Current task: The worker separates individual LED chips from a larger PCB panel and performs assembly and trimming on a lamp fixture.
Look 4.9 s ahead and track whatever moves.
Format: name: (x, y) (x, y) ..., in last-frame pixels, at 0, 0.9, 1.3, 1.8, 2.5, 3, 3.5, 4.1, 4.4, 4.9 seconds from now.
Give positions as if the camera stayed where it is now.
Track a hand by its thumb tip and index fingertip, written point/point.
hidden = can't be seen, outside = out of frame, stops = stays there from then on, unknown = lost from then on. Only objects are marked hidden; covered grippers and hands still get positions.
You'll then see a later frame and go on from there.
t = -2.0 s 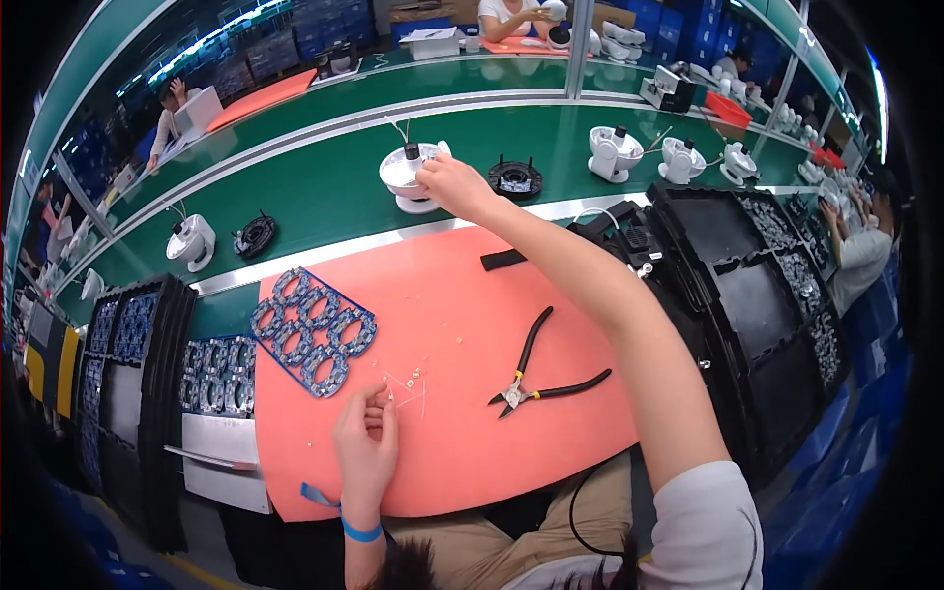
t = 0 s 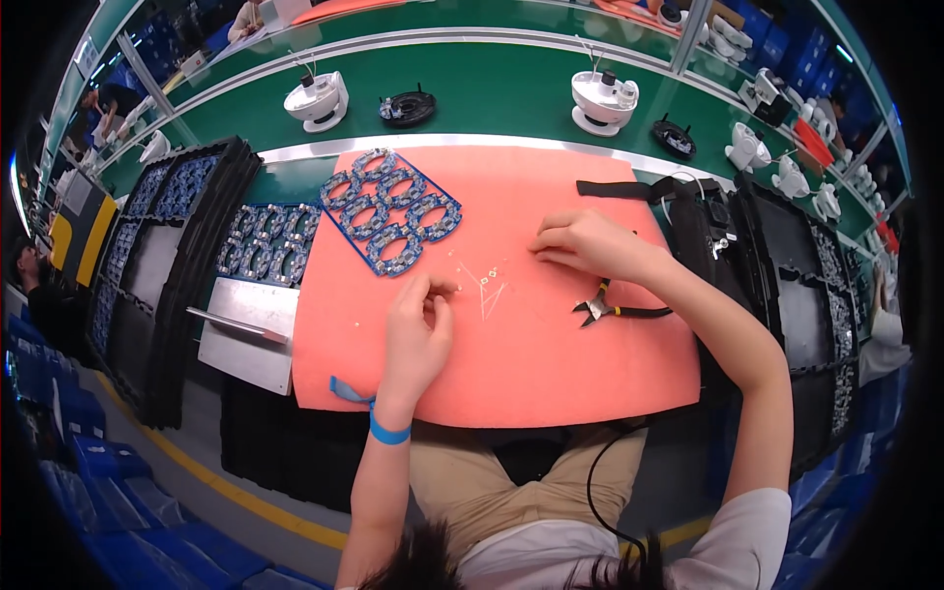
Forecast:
bunch of white cable tie clippings: (485, 286) (476, 281) (478, 283) (474, 286) (486, 287) (514, 278) (536, 464) hidden hidden hidden
left hand: (441, 299)/(449, 289) (434, 295)/(444, 289) (431, 295)/(440, 289) (431, 296)/(439, 291) (425, 298)/(434, 295) (428, 294)/(436, 294) (424, 291)/(435, 290) (415, 300)/(423, 297) (494, 505)/(507, 506) (486, 506)/(500, 512)
right hand: (545, 267)/(538, 246) (490, 281)/(482, 269) (461, 250)/(452, 247) (486, 291)/(461, 264) (499, 290)/(488, 286) (527, 282)/(520, 278) (559, 463)/(540, 456) (544, 425)/(525, 411) (565, 306)/(550, 297) (569, 296)/(556, 290)

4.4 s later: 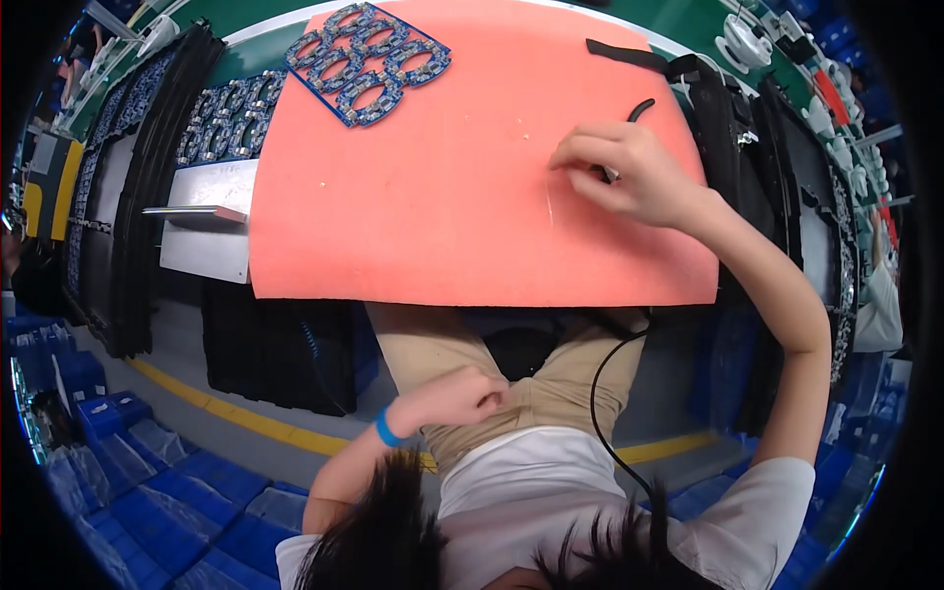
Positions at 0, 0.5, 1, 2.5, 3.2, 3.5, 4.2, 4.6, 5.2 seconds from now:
white lamp housing: hidden hidden hidden outside (555, 18) stops
left hand: (488, 403)/(502, 404) (479, 401)/(493, 408) (507, 366)/(525, 371) (536, 307)/(539, 288) (538, 325)/(540, 317) (494, 244)/(498, 230) (470, 161)/(464, 162) (511, 315)/(505, 305) (319, 204)/(316, 189)
right hand: (578, 177)/(561, 165) (583, 166)/(568, 157) (582, 160)/(566, 153) outside (528, 140)/(524, 120) (520, 146)/(516, 135) (534, 186)/(523, 177) (558, 305)/(549, 289) (559, 310)/(545, 296)

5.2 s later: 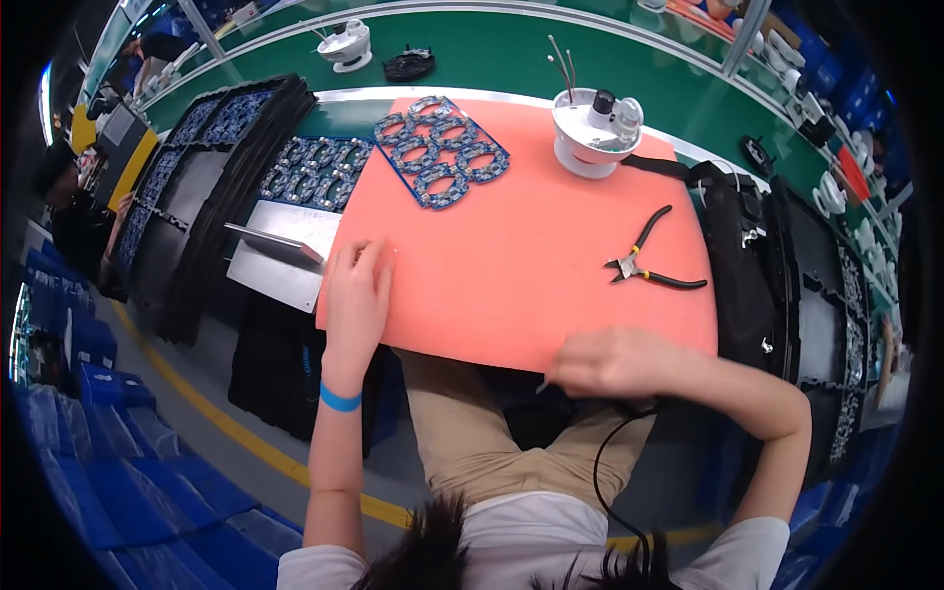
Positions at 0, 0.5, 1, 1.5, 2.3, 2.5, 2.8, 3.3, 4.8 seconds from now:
white lamp housing: (596, 134) (596, 134) (565, 172) (541, 237) stops
white lamp housing: (345, 46) (345, 46) (345, 46) (345, 46) (345, 46) (345, 46) (345, 46) (345, 46) (498, 43)
black and yellow cutting pliers: (642, 260) (642, 260) (642, 260) (646, 263) (574, 170) (562, 174) (572, 145) (620, 192) (620, 192)
left hand: (390, 261)/(389, 248) (506, 395)/(509, 386) (544, 413)/(549, 400) (489, 241)/(473, 206) (491, 181)/(489, 162) (493, 182)/(491, 161) (456, 188)/(447, 168) (525, 388)/(521, 365) (477, 290)/(485, 277)
right hand: (577, 382)/(566, 368) (595, 308)/(580, 299) (597, 225)/(590, 210) (663, 301)/(640, 229) (611, 204)/(593, 150) (602, 204)/(583, 157) (625, 181)/(616, 143) (608, 274)/(608, 233) (512, 54)/(509, 48)

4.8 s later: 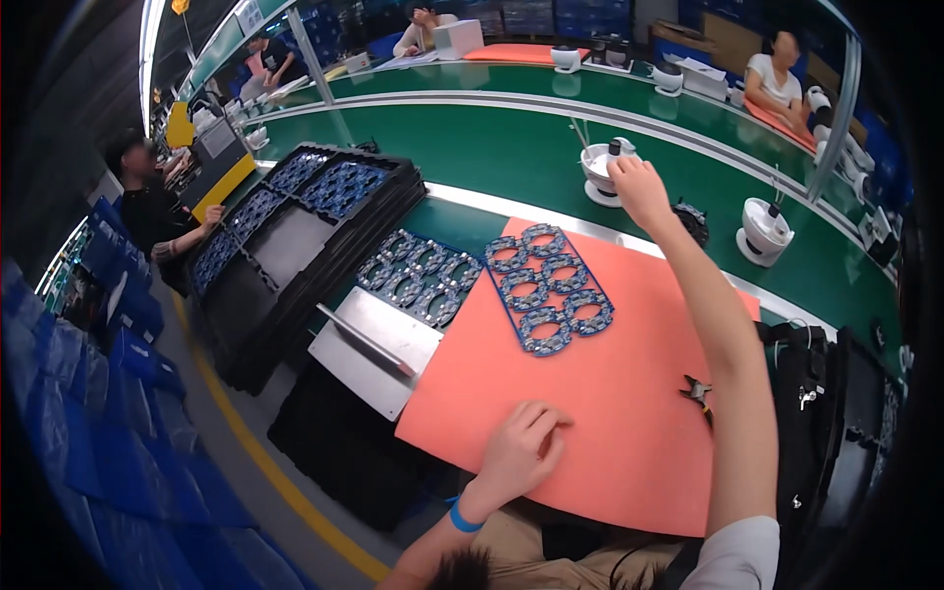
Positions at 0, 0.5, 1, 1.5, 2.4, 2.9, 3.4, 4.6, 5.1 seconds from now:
white lamp housing: (605, 171) (632, 362) (632, 363) (632, 363) (632, 363) (632, 363) (632, 363) (630, 346) (657, 195)
black and yellow cutting pliers: (699, 394) (699, 394) (715, 396) (672, 307) (730, 337) (705, 436) (716, 432) stops
left hand: (554, 434)/(564, 424) (531, 417)/(535, 399) (571, 372)/(559, 379) (575, 315)/(562, 328) (529, 461)/(529, 469) (573, 492)/(578, 474) (593, 559)/(597, 565) (561, 469)/(561, 459) (556, 556)/(557, 552)
right hand: (617, 184)/(614, 178) (647, 413)/(637, 398) (721, 422)/(725, 375) (702, 318)/(681, 273) (753, 363)/(737, 316) (698, 427)/(697, 407) (679, 425)/(684, 421) (646, 399)/(636, 384) (664, 208)/(662, 198)

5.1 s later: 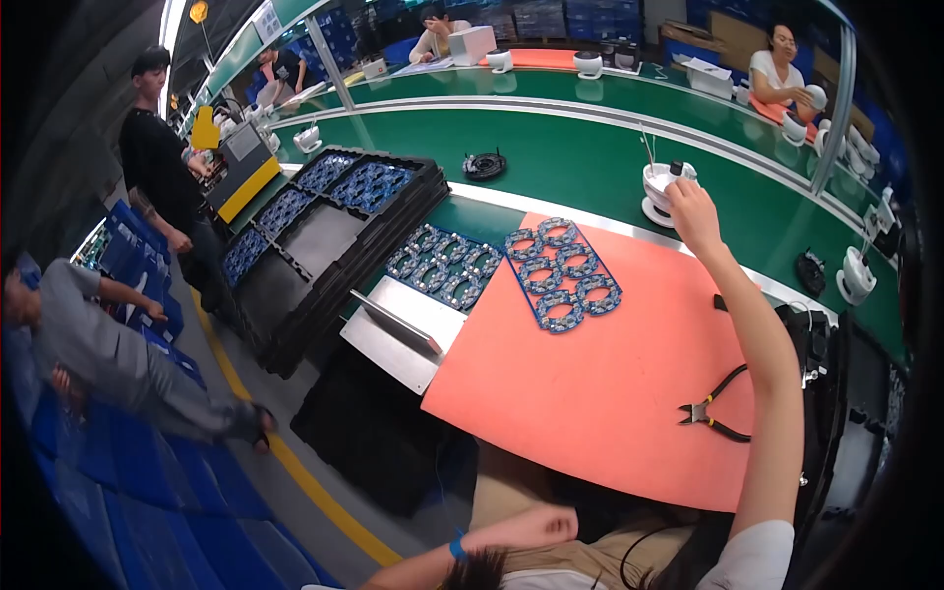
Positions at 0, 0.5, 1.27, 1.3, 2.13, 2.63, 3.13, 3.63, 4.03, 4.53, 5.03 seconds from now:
white lamp housing: (667, 192) (783, 251) stops
blue LED ring PCB panel: (561, 273) (561, 273) (561, 273) (561, 273) (561, 273) (561, 273) (561, 273) (561, 273) (578, 283) (558, 237) (507, 228)
left hand: (566, 537)/(567, 533) outside/(562, 586) (518, 568)/(517, 565) (517, 567)/(517, 564) (479, 556)/(478, 550) (437, 582)/(436, 580) (475, 551)/(468, 558) (524, 289)/(528, 277) (544, 313)/(543, 289) (555, 351)/(557, 339) (565, 356)/(566, 347)
right hand: (672, 203)/(670, 194) (652, 536)/(658, 526) (573, 589)/(580, 581) (572, 588)/(578, 581) outside outside outside (618, 271)/(626, 269) (624, 262)/(621, 264) (598, 207)/(593, 208) (531, 194)/(528, 193)

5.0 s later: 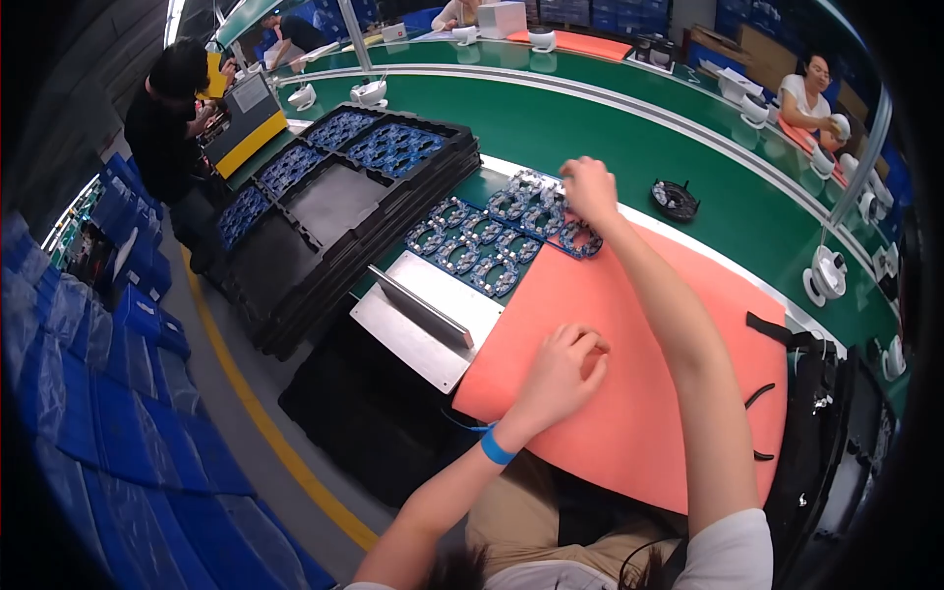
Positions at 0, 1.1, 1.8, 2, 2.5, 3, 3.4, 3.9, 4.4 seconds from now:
blue LED ring PCB panel: (543, 211) hidden (555, 225) (548, 230) stops
blue LED ring PCB panel: (472, 246) (471, 218) (388, 213) (436, 262) (563, 324) (573, 325) (608, 362) (592, 385) (596, 389)
left hand: (600, 360)/(602, 349) (486, 291)/(422, 266) (342, 229)/(351, 208) (371, 277)/(391, 250) (521, 328)/(535, 309) (523, 317)/(548, 297) (566, 326)/(601, 328) (561, 330)/(595, 318) (555, 321)/(603, 317)
right hand: (569, 177)/(564, 175) (487, 165)/(485, 166) (599, 229)/(612, 218) (609, 245)/(599, 232) (645, 303)/(648, 297) (630, 504)/(618, 489) (666, 319)/(660, 306) (634, 341)/(626, 331) (628, 335)/(629, 325)

